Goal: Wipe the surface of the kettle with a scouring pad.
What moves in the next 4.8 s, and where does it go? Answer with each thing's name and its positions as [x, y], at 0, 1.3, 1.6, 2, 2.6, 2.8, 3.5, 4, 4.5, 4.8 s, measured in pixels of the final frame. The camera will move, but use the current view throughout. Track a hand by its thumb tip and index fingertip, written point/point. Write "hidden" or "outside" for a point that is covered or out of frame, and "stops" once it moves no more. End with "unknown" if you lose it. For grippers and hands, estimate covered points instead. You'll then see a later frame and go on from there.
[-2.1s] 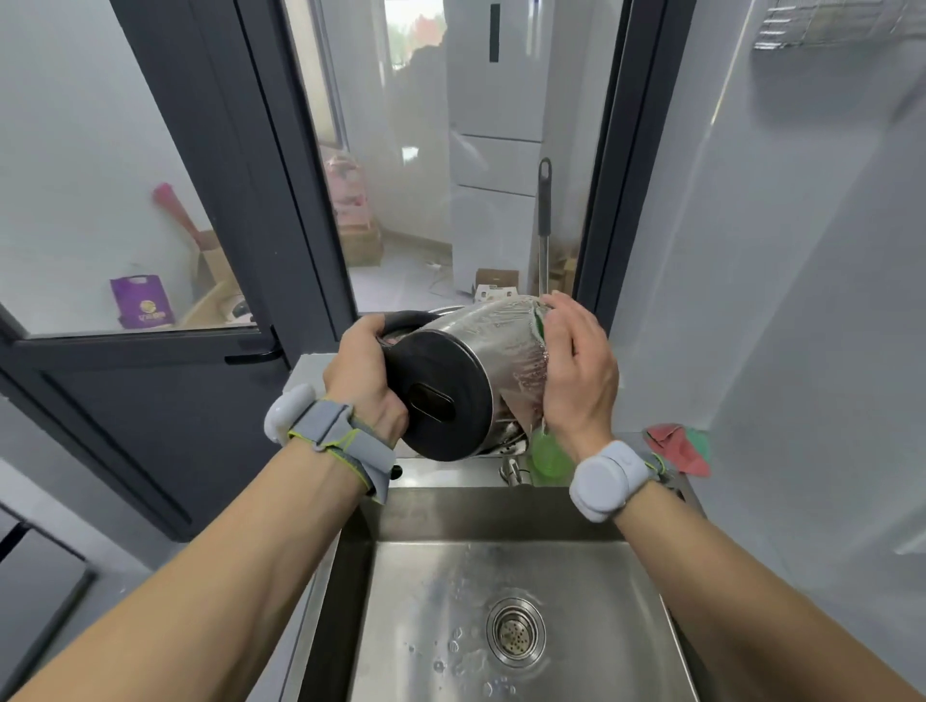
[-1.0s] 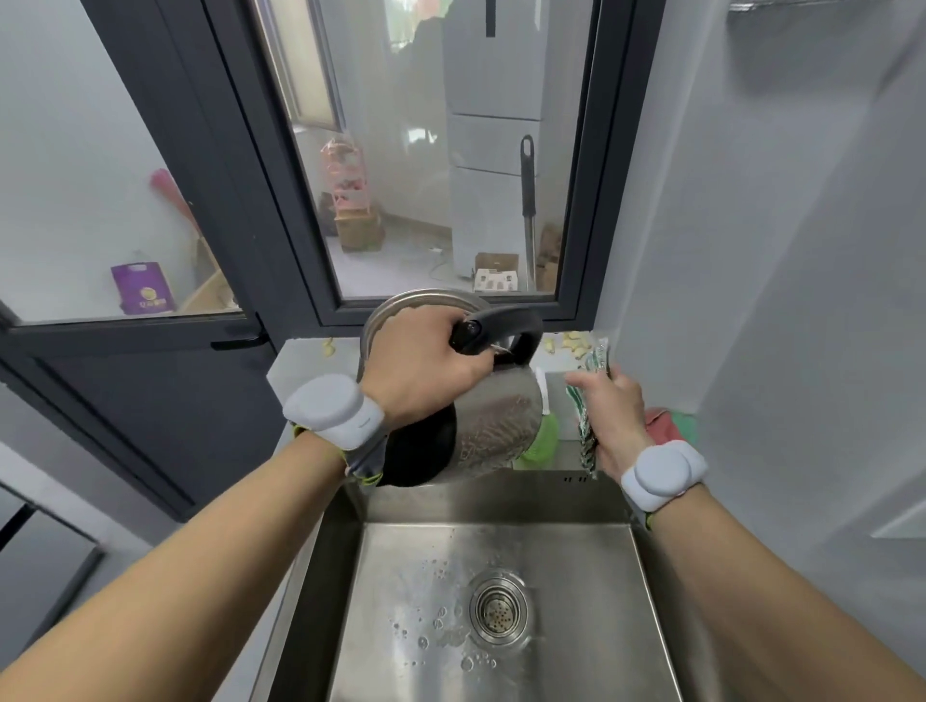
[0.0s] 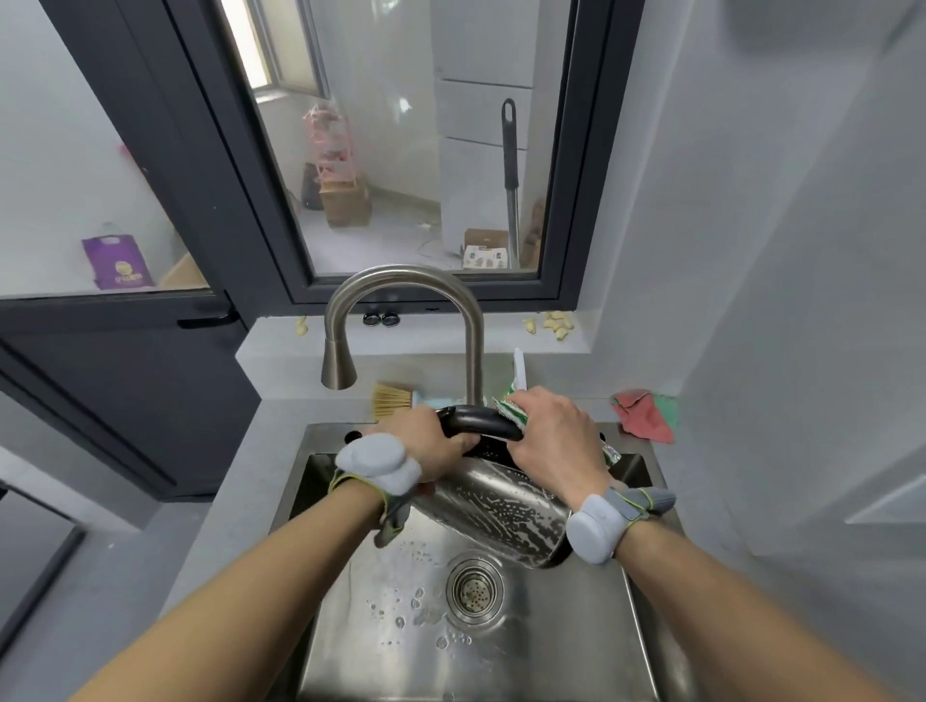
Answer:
steel electric kettle with black handle: [492, 502] [509, 474] [503, 443] [464, 429] [422, 391] [397, 402] [374, 357] [360, 400] [360, 360] [391, 362]
green and white striped scouring pad: [514, 412] [574, 445] [517, 362] [474, 346] [492, 325] [421, 298] [470, 341] [503, 370] [452, 341] [511, 332]
left hand: [473, 435]/[435, 454] [462, 438]/[449, 431] [467, 410]/[447, 397] [436, 397]/[406, 381] [387, 367]/[348, 351] [376, 362]/[343, 344] [334, 335]/[298, 315] [286, 371]/[245, 338] [319, 339]/[273, 323] [320, 340]/[272, 323]
right hand: [511, 432]/[501, 407] [554, 398]/[554, 412] [512, 363]/[536, 325] [477, 353]/[496, 306] [491, 325]/[511, 311] [414, 303]/[469, 257] [457, 346]/[510, 317] [510, 289]/[462, 328] [439, 343]/[468, 322] [515, 322]/[506, 341]

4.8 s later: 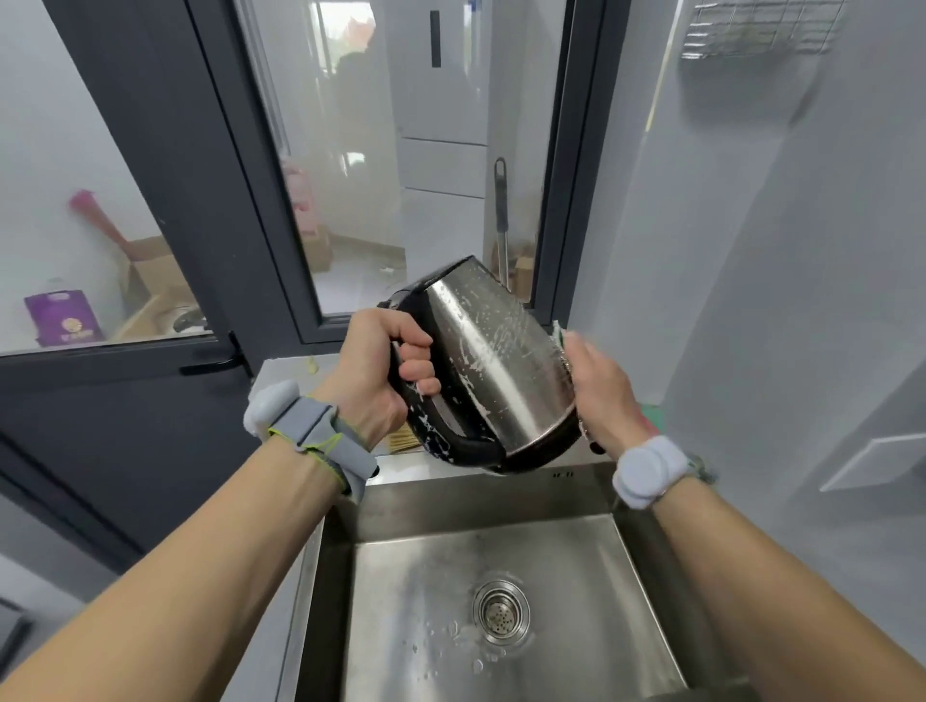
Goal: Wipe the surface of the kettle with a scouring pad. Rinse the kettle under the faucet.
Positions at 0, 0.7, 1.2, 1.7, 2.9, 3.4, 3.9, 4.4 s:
steel electric kettle with black handle: [489, 368] [531, 357] [561, 402] [626, 399] [646, 473] [638, 471] [618, 489] [538, 527]
green and white striped scouring pad: [560, 343] [610, 379] [550, 333] [617, 346] [662, 482] [674, 467] [679, 479] [679, 479]
left hand: [424, 354]/[388, 341] [451, 348]/[422, 332] [527, 384]/[504, 366] [590, 385]/[581, 370] [626, 449]/[625, 439] [620, 450]/[620, 442] [600, 468]/[597, 458] [520, 496]/[515, 485]
right hand: [564, 334]/[548, 354] [619, 335]/[575, 341] [568, 332]/[560, 315] [644, 344]/[615, 358] [678, 458]/[654, 461] [687, 458]/[673, 459] [662, 490]/[657, 494] [577, 477]/[571, 480]

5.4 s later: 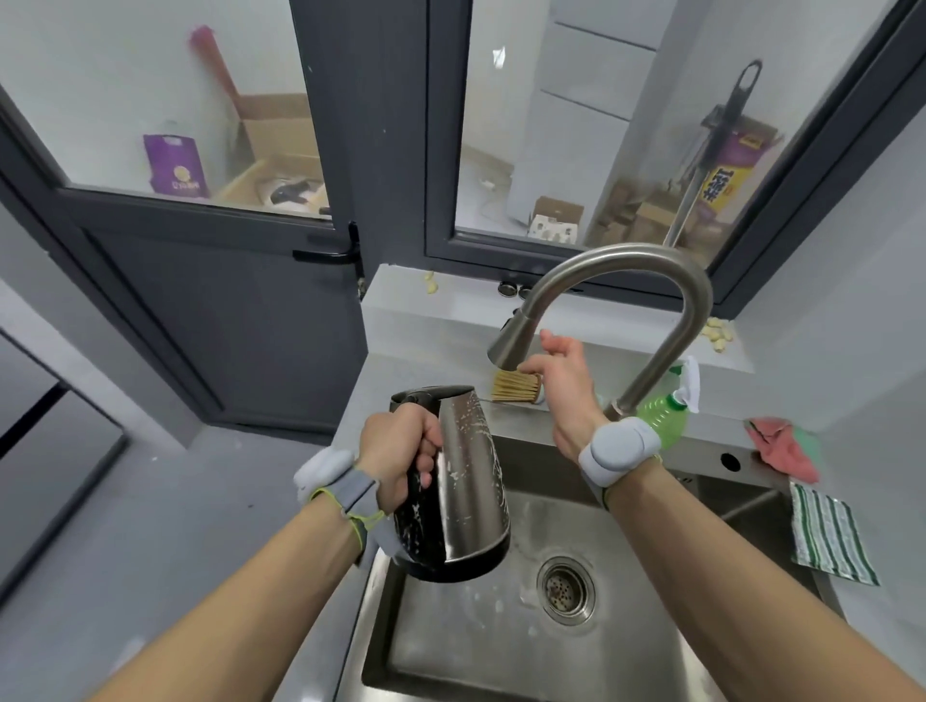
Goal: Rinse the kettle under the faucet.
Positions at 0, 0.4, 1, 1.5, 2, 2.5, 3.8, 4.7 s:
steel electric kettle with black handle: [457, 485] [458, 485] [537, 555] [613, 574] [619, 573] [616, 584] [609, 566] [592, 568]
curved steel faucet spout: [625, 258] [626, 262] [684, 348] [709, 350] stops
steel faucet handle: [613, 444] [613, 444] [613, 444] [624, 444] [611, 439] [616, 443] [636, 453] [636, 453]
left hand: [434, 444]/[424, 439] [430, 450]/[416, 443] [504, 505]/[507, 499] [561, 524]/[569, 521] [573, 545]/[560, 534] [574, 559]/[548, 545] [558, 543]/[522, 523] [579, 497]/[589, 486]
right hand: [521, 367]/[536, 342] [526, 371]/[537, 346] [636, 473]/[652, 455] [681, 479]/[682, 457] [636, 450]/[641, 438] [639, 453]/[640, 435] [603, 476]/[584, 497] [599, 510]/[589, 521]

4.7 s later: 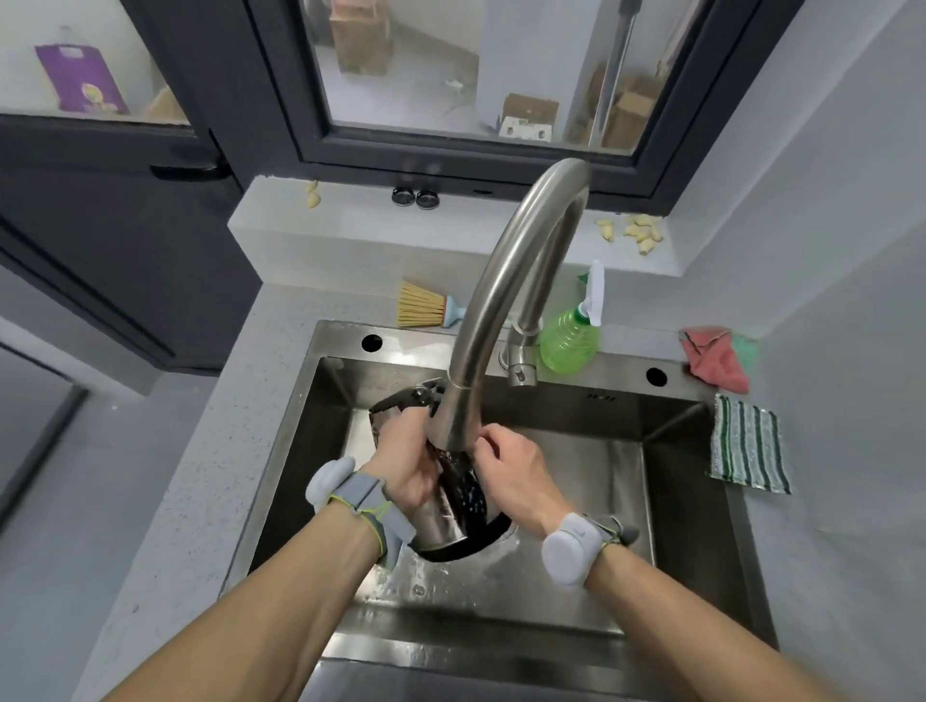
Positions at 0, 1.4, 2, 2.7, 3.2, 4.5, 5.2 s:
steel electric kettle with black handle: [451, 499] [439, 511] [447, 516] [454, 505] [441, 493] [410, 488] [425, 499]
left hand: [445, 427]/[455, 414] [425, 452]/[453, 447] [434, 451]/[441, 457] [448, 451]/[460, 450] [443, 424]/[439, 437] [411, 406]/[417, 432] [391, 458]/[404, 456]
right hand: [474, 438]/[467, 449] [427, 435]/[425, 451] [420, 457]/[417, 463] [437, 470]/[451, 467] [472, 461]/[470, 476] [429, 413]/[416, 454] [427, 443]/[450, 464]

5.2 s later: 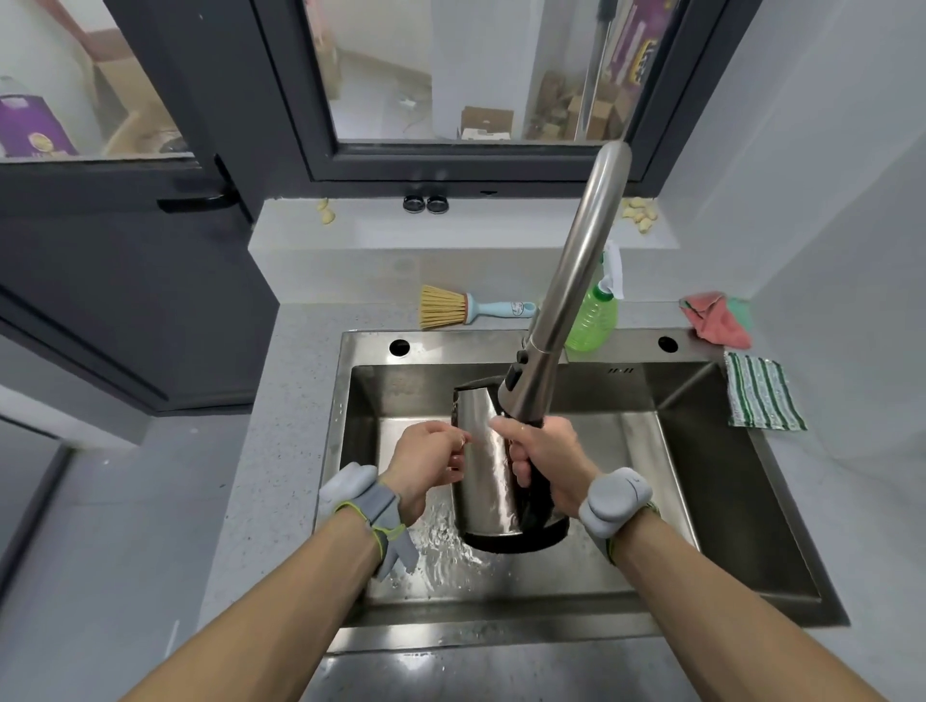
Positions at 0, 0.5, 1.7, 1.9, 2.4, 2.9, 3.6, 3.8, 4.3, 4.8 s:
steel electric kettle with black handle: [499, 475] [516, 477] [525, 474] [534, 468] [529, 465] [519, 458] [504, 461] [499, 465] [509, 498] [498, 472]
left hand: [456, 444]/[468, 440] [464, 406]/[475, 428] [450, 398]/[456, 415] [486, 407]/[469, 395] [455, 405]/[473, 427] [444, 426]/[448, 439] [438, 478]/[461, 496] [434, 463]/[451, 486] [494, 408]/[503, 429] [497, 410]/[500, 424]
right hand: [490, 424]/[518, 438] [552, 430]/[588, 441] [535, 426]/[569, 423] [539, 418]/[572, 417] [548, 411]/[582, 414] [540, 411]/[573, 414] [535, 418]/[566, 427] [527, 420]/[560, 431] [481, 436]/[471, 436] [513, 441]/[497, 435]

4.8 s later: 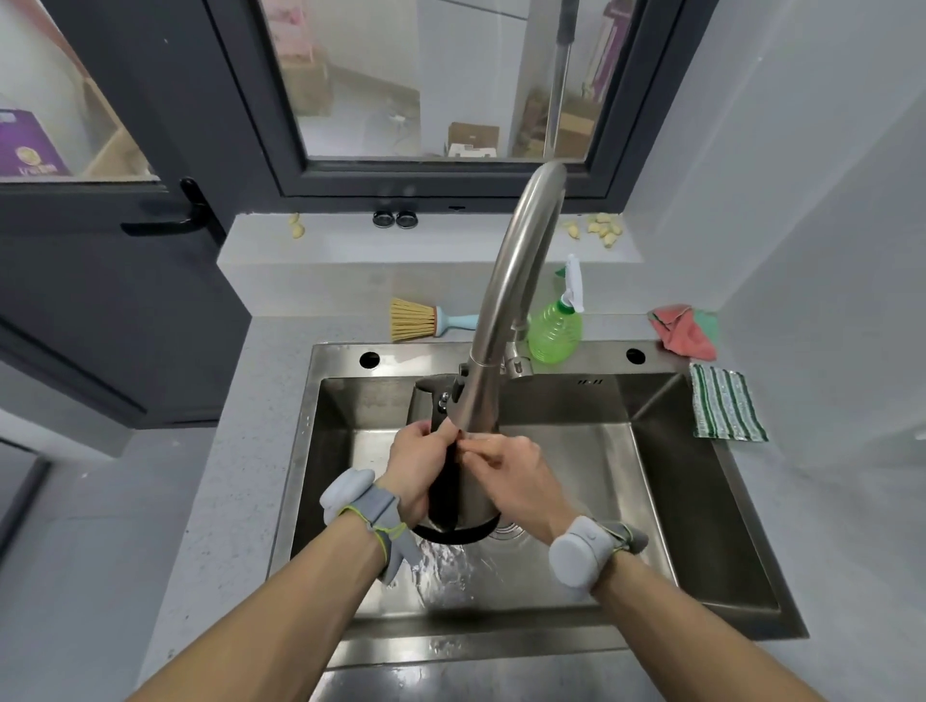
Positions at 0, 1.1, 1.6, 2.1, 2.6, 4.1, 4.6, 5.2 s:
steel electric kettle with black handle: [456, 485] [495, 484] [480, 462] [467, 455] [456, 474] [489, 485] [467, 468] [478, 470]
left hand: [456, 423]/[459, 437] [424, 476]/[396, 477] [434, 460]/[411, 466] [425, 415]/[422, 426] [451, 402]/[455, 403] [438, 469]/[413, 477] [419, 461]/[397, 474] [433, 470]/[411, 480]
right hand: [469, 454]/[454, 448] [487, 381]/[474, 413] [498, 426]/[498, 404] [498, 434]/[500, 405] [451, 422]/[458, 443] [492, 402]/[486, 420] [458, 412]/[455, 399] [497, 405]/[481, 425]

